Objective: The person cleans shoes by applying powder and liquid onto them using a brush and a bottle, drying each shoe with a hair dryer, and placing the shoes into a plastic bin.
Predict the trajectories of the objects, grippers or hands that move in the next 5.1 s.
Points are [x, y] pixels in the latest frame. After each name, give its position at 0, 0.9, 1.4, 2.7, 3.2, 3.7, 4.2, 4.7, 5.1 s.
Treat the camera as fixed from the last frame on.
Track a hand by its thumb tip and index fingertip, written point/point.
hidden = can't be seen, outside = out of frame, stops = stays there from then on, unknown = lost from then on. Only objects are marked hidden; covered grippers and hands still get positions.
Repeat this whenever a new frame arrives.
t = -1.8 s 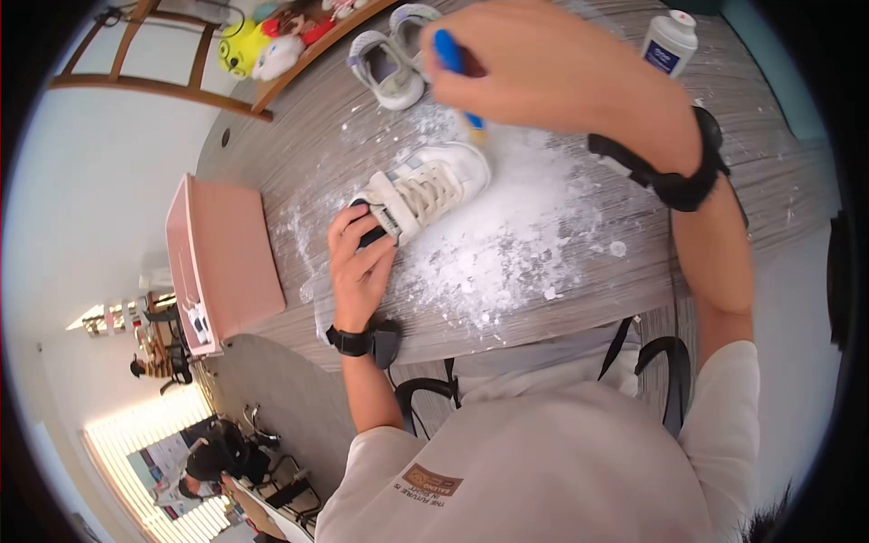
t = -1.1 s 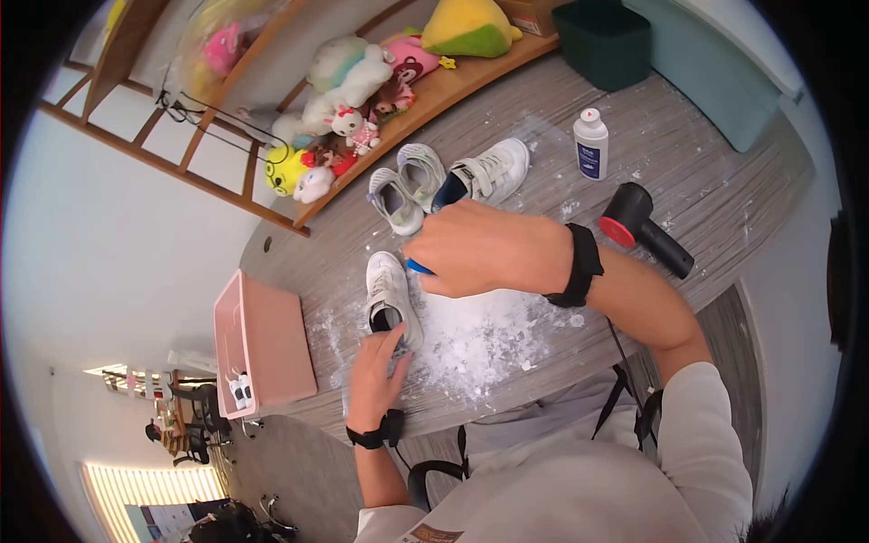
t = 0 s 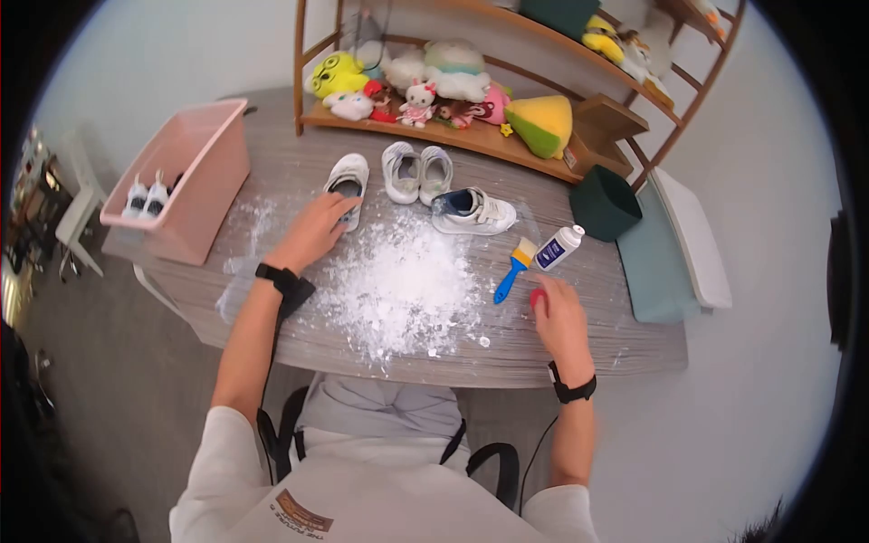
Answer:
white sneaker with navy lining: [474, 212] [474, 212] [474, 212] [413, 242] [415, 241] [425, 247] [421, 269] [387, 271] [385, 264]
white bottle with blue label: [558, 247] [557, 246] [561, 249] [465, 236] [433, 249] [471, 229] [461, 250] [482, 238] [477, 238]
left hand: [343, 226]/[359, 200] [341, 218]/[346, 195] [419, 220]/[432, 201] [386, 242]/[381, 241] [375, 225]/[380, 233] [382, 248]/[396, 235] [410, 266]/[416, 237] [395, 254]/[389, 246] [392, 241]/[387, 242]
right hand: [543, 299]/[541, 277] [558, 253]/[575, 240] [563, 247]/[566, 239] [474, 250]/[475, 225] [448, 268]/[438, 239] [481, 243]/[486, 221] [464, 266]/[464, 245] [482, 253]/[481, 236] [473, 253]/[476, 229]

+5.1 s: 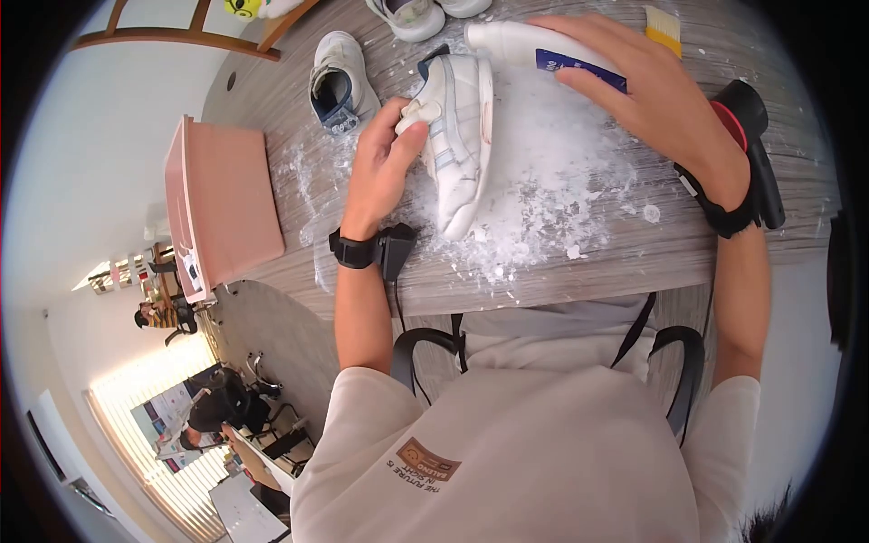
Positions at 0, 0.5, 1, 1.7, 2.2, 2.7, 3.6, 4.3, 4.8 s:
white sneaker with navy lining: [455, 136] [456, 137] [455, 139] [470, 135] [465, 128] [464, 120] [439, 115] [437, 99] [438, 93]
white bottle with blue label: [550, 57] [556, 58] [549, 133] [696, 34] [731, 27] [709, 24] stops
black and red hair dryer: [744, 125] [744, 125] [744, 125] [744, 125] [744, 125] [744, 125] [665, 47] outside [547, 35]
left hand: [423, 121]/[425, 118] [420, 115]/[431, 107] [417, 121]/[421, 114] [404, 133]/[397, 121] [421, 168]/[404, 127] [441, 183]/[415, 130] [433, 165]/[412, 138] [435, 152]/[411, 106] [436, 154]/[405, 95]
right hand: [569, 77]/[548, 26] [577, 82]/[557, 29] [567, 141]/[539, 104] [689, 6]/outside [712, 26]/[726, 6] unknown

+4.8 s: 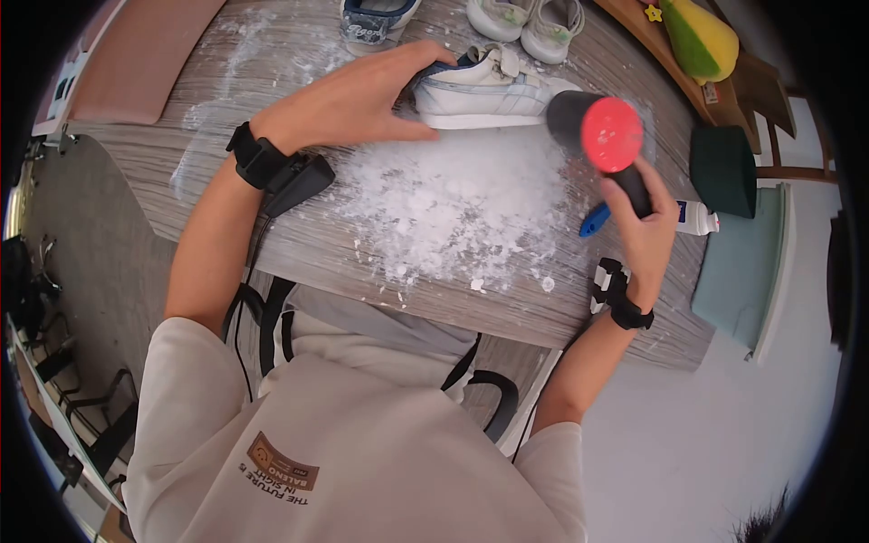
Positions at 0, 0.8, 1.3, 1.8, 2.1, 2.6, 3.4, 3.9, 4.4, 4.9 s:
white sneaker with navy lining: [489, 92] [482, 92] [488, 95] [500, 110] [492, 104] [478, 95] [493, 75] [487, 66] [463, 77] [510, 99]
black and red hair dryer: [600, 137] [585, 124] [621, 108] [608, 106] [612, 116] [566, 118] [584, 117] [578, 96] [541, 109] [617, 105]
left hand: [426, 131]/[452, 64] [428, 131]/[453, 65] [427, 131]/[456, 66] [440, 137]/[474, 83] unknown
right hand: [602, 183]/[618, 149] [587, 171]/[606, 139] [622, 153]/[630, 142] [620, 149]/[628, 135] [629, 155]/[634, 145] [571, 180]/[603, 141] [594, 170]/[618, 135] [578, 161]/[602, 125] [559, 176]/[583, 129] [630, 149]/[634, 138]

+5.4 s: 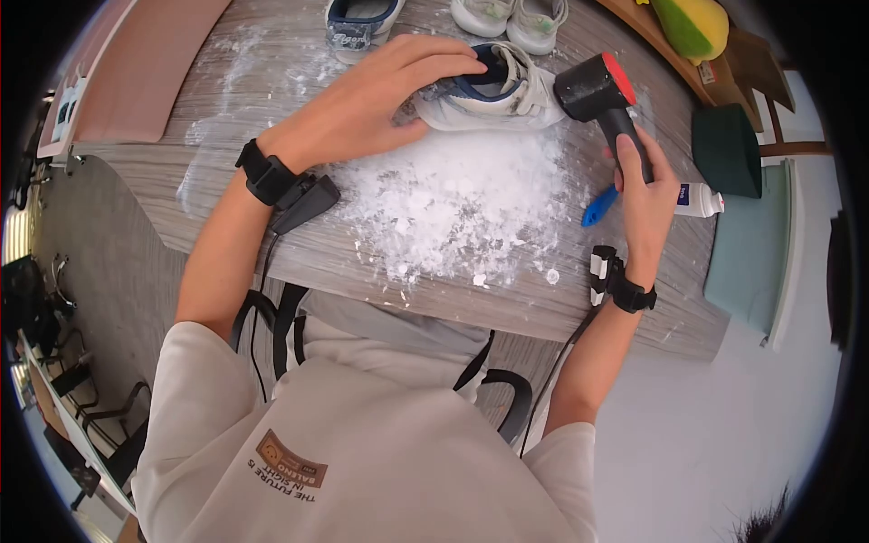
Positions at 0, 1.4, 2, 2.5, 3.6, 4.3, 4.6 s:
white sneaker with navy lining: [492, 90] [504, 89] [502, 104] [484, 126] [445, 185] [444, 159] [425, 169]
black and red hair dryer: [599, 95] [617, 95] [590, 111] [585, 106] [541, 135] [566, 113] [533, 144]
left hand: [418, 113]/[479, 68] [428, 123]/[482, 69] [440, 81]/[473, 56] [446, 121]/[450, 87] [443, 140]/[465, 114] [431, 123]/[456, 109] [432, 118]/[453, 105]
right hand: [619, 139]/[624, 127] [631, 139]/[643, 125] [621, 152]/[615, 136] [617, 156]/[601, 138] [567, 188]/[573, 136] [578, 162]/[584, 128] [562, 192]/[565, 147]

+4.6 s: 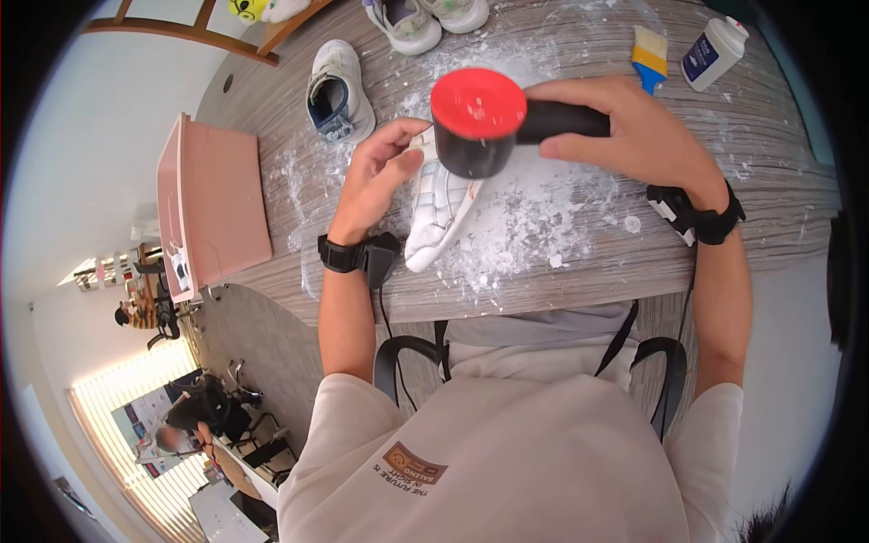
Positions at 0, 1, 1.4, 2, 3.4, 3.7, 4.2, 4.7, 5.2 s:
white sneaker with navy lining: [443, 193] [447, 178] [446, 170] [433, 160] stops
black and red hair dryer: [486, 122] [500, 78] [520, 66] [505, 55] stops
left hand: [418, 153]/[432, 129] [416, 148]/[431, 128] [426, 159]/[425, 137] [408, 170]/[399, 153] [377, 173]/[378, 143] [377, 170]/[381, 140] [389, 166]/[388, 149] [390, 168]/[387, 151] [384, 177]/[380, 155]
right hand: [542, 145]/[524, 98] [554, 109]/[547, 75] [560, 82]/[568, 102] [563, 78]/[560, 96] [562, 76]/[539, 51] [566, 79]/[542, 50] [565, 78]/[540, 49] [563, 77]/[541, 54] [562, 77]/[548, 78]

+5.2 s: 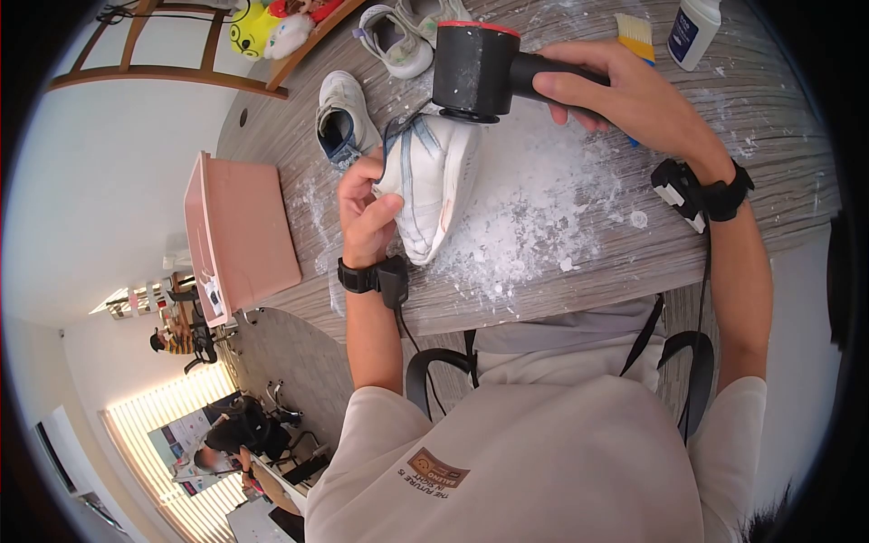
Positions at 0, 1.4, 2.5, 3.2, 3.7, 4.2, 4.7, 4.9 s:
white sneaker with navy lining: [430, 181] [429, 181] [442, 189] [448, 203] [446, 191] [449, 183] [444, 178] [435, 177]
black and red hair dryer: [485, 72] [477, 75] [468, 105] [473, 135] [483, 109] [484, 92] [500, 72] [498, 85]
left hand: [390, 200]/[386, 180] [399, 193]/[399, 175] [394, 156]/[411, 128] [407, 157]/[427, 138] [404, 151]/[426, 136] [407, 148]/[426, 135] [415, 175]/[412, 150] [397, 195]/[393, 171]
right hand: [537, 84]/[530, 86] [542, 89]/[517, 58] [529, 141]/[493, 83] [531, 158]/[500, 113] [542, 132]/[513, 85] [538, 121]/[516, 72] [536, 83]/[547, 108] [531, 92]/[545, 118]

